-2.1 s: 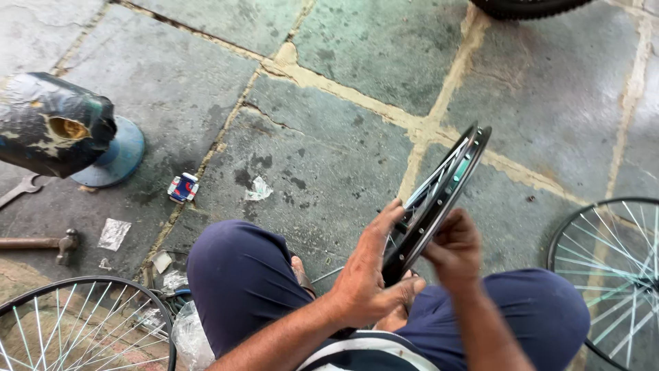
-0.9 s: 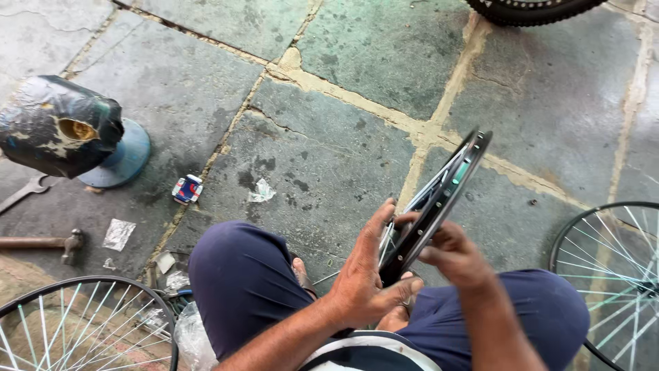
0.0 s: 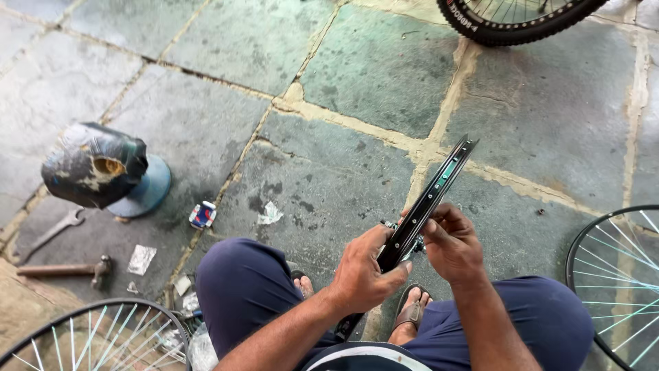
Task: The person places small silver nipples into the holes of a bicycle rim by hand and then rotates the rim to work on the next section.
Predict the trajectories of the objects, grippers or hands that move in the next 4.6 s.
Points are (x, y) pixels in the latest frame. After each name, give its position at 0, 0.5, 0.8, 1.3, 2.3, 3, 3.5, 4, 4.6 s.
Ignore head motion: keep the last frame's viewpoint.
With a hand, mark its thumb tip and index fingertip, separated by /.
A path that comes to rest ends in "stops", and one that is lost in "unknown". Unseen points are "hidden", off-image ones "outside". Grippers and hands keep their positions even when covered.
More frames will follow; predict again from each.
black spoked bicycle wheel: (412, 224) (426, 232) (424, 225) (414, 213) (382, 225) (386, 226) (393, 218) stops
small silver spoke key: hidden hidden hidden (496, 247) (426, 214) hidden hidden (411, 221) (405, 239)
left hand: (406, 267)/(396, 248) (416, 269)/(408, 246) (414, 257)/(411, 236) (399, 199)/(396, 167) (371, 252)/(373, 199) (378, 273)/(370, 203) (387, 287)/(367, 238) (376, 293)/(363, 265) (378, 291)/(365, 262)
right hand: (431, 226)/(427, 218) (436, 235)/(440, 222) (436, 224)/(436, 214) (475, 258)/(494, 256) (422, 232)/(430, 221) (411, 205)/(397, 192) (393, 219)/(407, 214) (382, 228)/(396, 212) (395, 233)/(381, 221)

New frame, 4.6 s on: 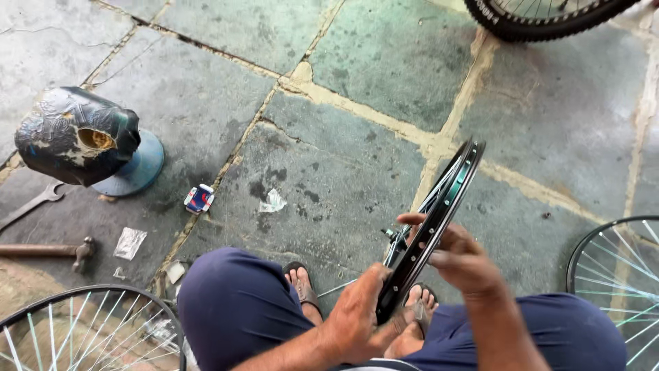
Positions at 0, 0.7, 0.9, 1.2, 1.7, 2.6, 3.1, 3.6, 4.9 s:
small silver spoke key: (438, 255) (441, 240) (445, 242) (445, 243) (446, 245) (443, 243) (447, 246) (449, 245) hidden
left hand: (410, 313)/(395, 278) (407, 313)/(394, 279) (407, 314)/(396, 281) (411, 313)/(399, 277) (409, 313)/(397, 276) (410, 313)/(398, 280) (409, 316)/(395, 279) (409, 314)/(397, 278) (402, 308)/(401, 258)
right hand: (427, 247)/(411, 232) (438, 245)/(417, 220) (410, 232)/(431, 223) (430, 244)/(425, 230) (415, 235)/(435, 236) (438, 244)/(428, 222) (410, 237)/(430, 234) (409, 241)/(425, 227) (451, 227)/(445, 216)

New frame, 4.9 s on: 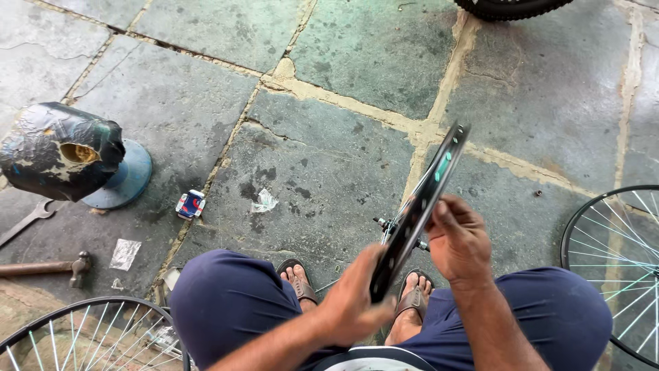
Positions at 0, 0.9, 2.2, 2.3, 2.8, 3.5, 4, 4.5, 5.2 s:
black spoked bicycle wheel: (414, 220) (381, 215) (387, 221) (387, 219) (387, 220) (389, 223) (394, 223) (395, 215) (405, 212)
small silver spoke key: hidden hidden hidden (397, 232) (398, 229) (400, 224) hidden hidden (421, 239)
left hand: (395, 297)/(391, 247) (394, 257)/(358, 189) (403, 269)/(354, 196) (399, 266)/(352, 196) (400, 270)/(359, 198) (399, 268)/(360, 196) (406, 274)/(365, 199) (405, 277)/(367, 201) (410, 281)/(373, 202)
right hand: (439, 212)/(433, 200) (394, 211)/(384, 201) (378, 226)/(377, 206) (384, 240)/(373, 218) (400, 235)/(397, 215) (393, 241)/(400, 224) (407, 224)/(390, 209) (409, 241)/(409, 226) (392, 227)/(410, 231)

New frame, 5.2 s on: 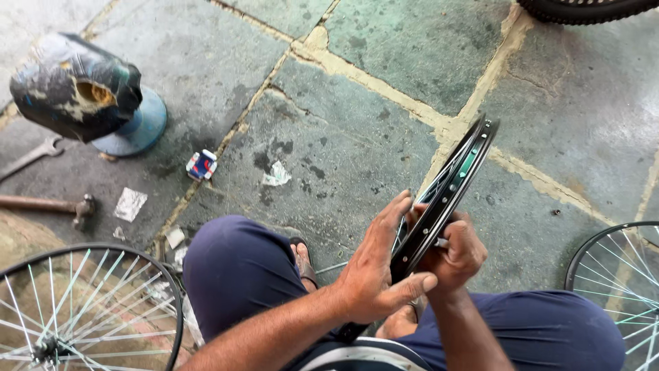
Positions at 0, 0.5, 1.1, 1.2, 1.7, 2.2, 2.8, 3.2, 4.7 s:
black spoked bicycle wheel: (430, 212) (427, 211) (431, 213) (432, 215) (435, 214) (435, 219) (430, 234) (432, 227) (443, 216)
small silver spoke key: (441, 242) (436, 238) (439, 241) (440, 241) (442, 243) (441, 240) (469, 220) (443, 227) hidden
left hand: (429, 283)/(401, 198) (428, 280)/(410, 201) (427, 282)/(418, 208) (429, 283)/(419, 209) (431, 285)/(420, 210) (434, 283)/(421, 208) (416, 260)/(418, 191) (396, 303)/(400, 246) (438, 290)/(412, 204)
right hand: (412, 225)/(431, 232) (411, 242)/(427, 205) (413, 238)/(413, 219) (434, 254)/(423, 232) (425, 249)/(435, 222) (418, 244)/(432, 216) (460, 234)/(476, 223) (435, 239)/(448, 225) (442, 243)/(449, 221)

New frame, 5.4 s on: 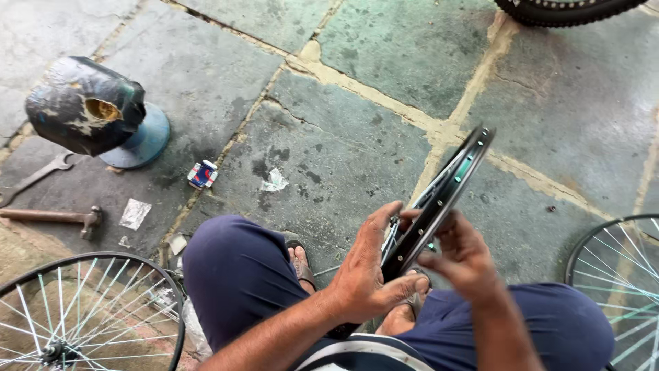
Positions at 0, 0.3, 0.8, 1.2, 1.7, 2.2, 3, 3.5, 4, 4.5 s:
small silver spoke key: (430, 246) (435, 247) (442, 247) (443, 248) (445, 249) (447, 251) (445, 236) (444, 227) hidden hidden
left hand: (422, 284)/(392, 203) (429, 287)/(398, 206) (423, 288)/(394, 205) (432, 287)/(405, 208) (428, 294)/(400, 211) (428, 302)/(395, 213) (424, 293)/(394, 206) (435, 244)/(433, 168) (408, 288)/(413, 214) (413, 293)/(396, 206)
right hand: (423, 248)/(427, 225) (408, 226)/(408, 219) (408, 234)/(427, 237) (425, 249)/(417, 220) (410, 221)/(422, 204) (418, 230)/(435, 239) (416, 244)/(432, 213) (430, 238)/(452, 214) (451, 224)/(432, 209) (453, 228)/(436, 214)

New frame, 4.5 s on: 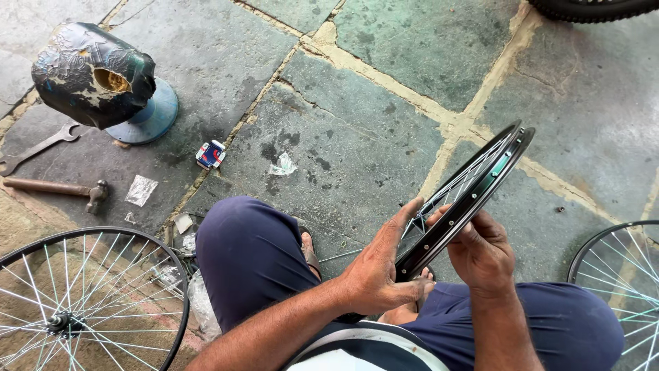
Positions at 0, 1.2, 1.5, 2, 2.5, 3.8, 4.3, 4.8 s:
black spoked bicycle wheel: (453, 208) (438, 208) (438, 207) (452, 205) (450, 209) (448, 208) stops
small silver spoke key: hidden (441, 222) (437, 224) (456, 236) hidden (448, 243) hidden hidden
left hand: (426, 287)/(413, 200) (421, 279)/(410, 201) (421, 279)/(408, 201) (425, 286)/(407, 200) (428, 289)/(405, 202) (423, 289)/(405, 208) stops
right hand: (468, 225)/(452, 210) (427, 234)/(443, 225) (436, 229)/(435, 218) (434, 209)/(451, 222) (439, 244)/(429, 214) (457, 242)/(452, 221) (424, 240)/(432, 220) (441, 249)/(424, 222)

